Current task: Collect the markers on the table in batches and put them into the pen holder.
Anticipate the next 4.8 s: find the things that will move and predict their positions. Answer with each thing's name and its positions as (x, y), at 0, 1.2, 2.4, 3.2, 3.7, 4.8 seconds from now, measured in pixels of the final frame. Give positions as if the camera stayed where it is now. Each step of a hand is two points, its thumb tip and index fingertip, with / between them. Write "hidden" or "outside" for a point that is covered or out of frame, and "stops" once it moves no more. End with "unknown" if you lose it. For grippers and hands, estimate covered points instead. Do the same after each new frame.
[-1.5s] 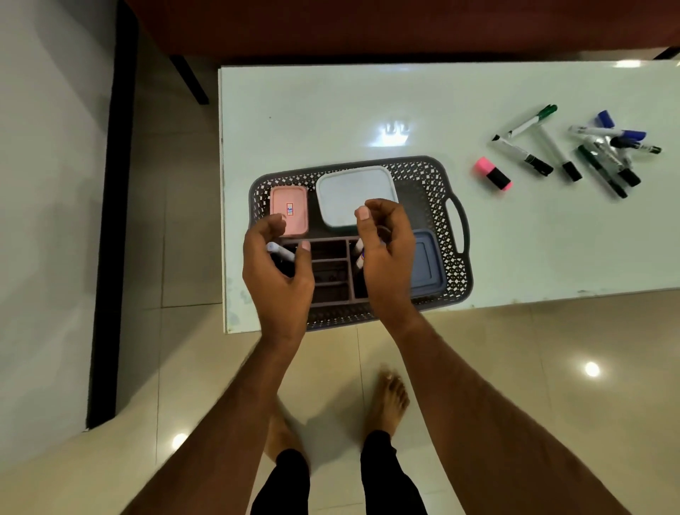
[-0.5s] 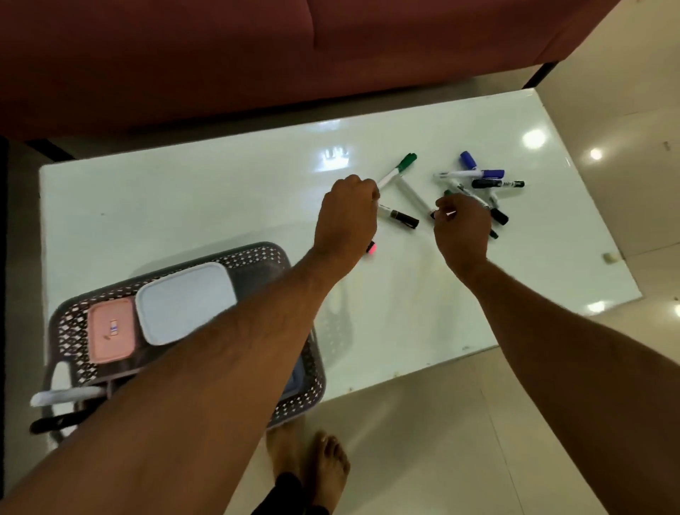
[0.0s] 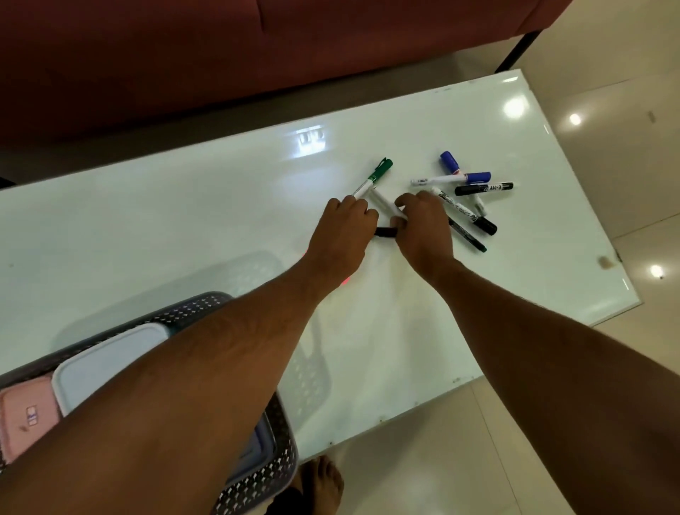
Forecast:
green-capped and black-capped marker pair: (369, 200) (341, 166) outside outside outside outside
dark green and white marker pair: (430, 218) (444, 184) outside outside hidden hidden
left hand: (352, 234)/(363, 236) (350, 182)/(345, 162) outside outside (54, 481)/outside (443, 187)/(448, 186)
right hand: (403, 219)/(401, 205) (437, 186)/(434, 183) outside outside (274, 359)/(289, 344) (504, 202)/(500, 182)

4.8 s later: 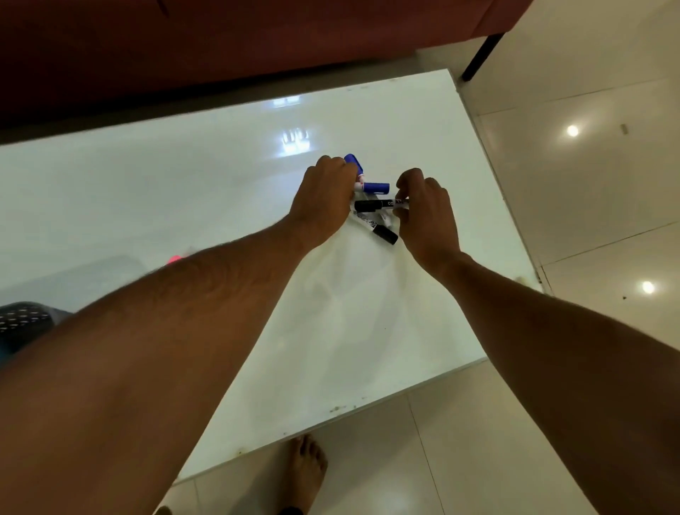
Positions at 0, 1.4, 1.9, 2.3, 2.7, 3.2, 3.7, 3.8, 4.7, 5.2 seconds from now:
blue and black marker pair, caps opposed: (364, 202) (323, 217) (29, 245) outside outside outside outside outside outside outside
blue and black marker pair, caps aligned: (382, 202) (372, 180) (196, 179) outside outside outside outside outside outside outside
left hand: (339, 192)/(346, 191) (323, 203)/(314, 223) (22, 245)/(26, 231) outside outside outside outside outside outside outside
right hand: (409, 211)/(402, 189) (368, 181)/(363, 187) (168, 198)/(159, 170) outside outside outside outside outside outside outside/(12, 287)

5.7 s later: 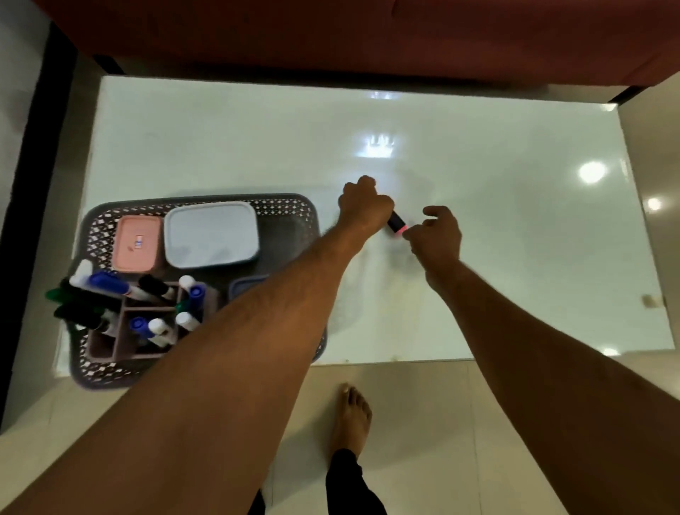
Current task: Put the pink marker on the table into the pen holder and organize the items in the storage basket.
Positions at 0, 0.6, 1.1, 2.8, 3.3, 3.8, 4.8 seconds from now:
pink and black highlighter: (392, 219) (387, 213) (296, 181) (230, 291) stops
teal box with white lid: (211, 235) (211, 235) (211, 235) (211, 235) (201, 237) (193, 237) (288, 212)
small pink lidded box: (137, 243) (137, 243) (137, 243) (137, 243) (173, 238) (191, 238) (218, 223)
left hand: (385, 203)/(373, 183) (381, 209)/(375, 195) (239, 176)/(237, 163) (74, 295)/(82, 269) (158, 237)/(153, 232) (137, 232)/(148, 235) (49, 261)/(56, 247)
right hand: (400, 231)/(420, 212) (384, 217)/(393, 204) (278, 205)/(265, 178) (248, 250)/(236, 228) (238, 251)/(256, 222) (243, 295)/(265, 243) (312, 272)/(329, 253)

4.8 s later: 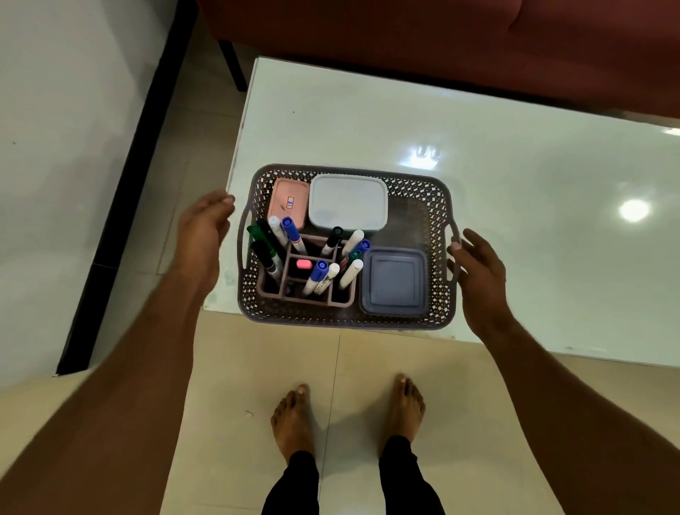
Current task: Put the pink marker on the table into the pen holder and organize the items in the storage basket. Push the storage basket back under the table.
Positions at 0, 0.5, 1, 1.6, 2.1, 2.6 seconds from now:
gray perforated storage basket: (348, 246) (350, 246) (352, 257) (402, 338) (369, 431) (336, 437)
left hand: (233, 204)/(235, 194) (256, 232)/(270, 222) (259, 244)/(273, 229) (282, 328)/(301, 311) (268, 424)/(277, 387) (240, 419)/(260, 404)
right hand: (450, 247)/(458, 234) (443, 258)/(440, 238) (452, 272)/(450, 249) (511, 347)/(507, 317) (483, 437)/(477, 405) (430, 447)/(426, 419)

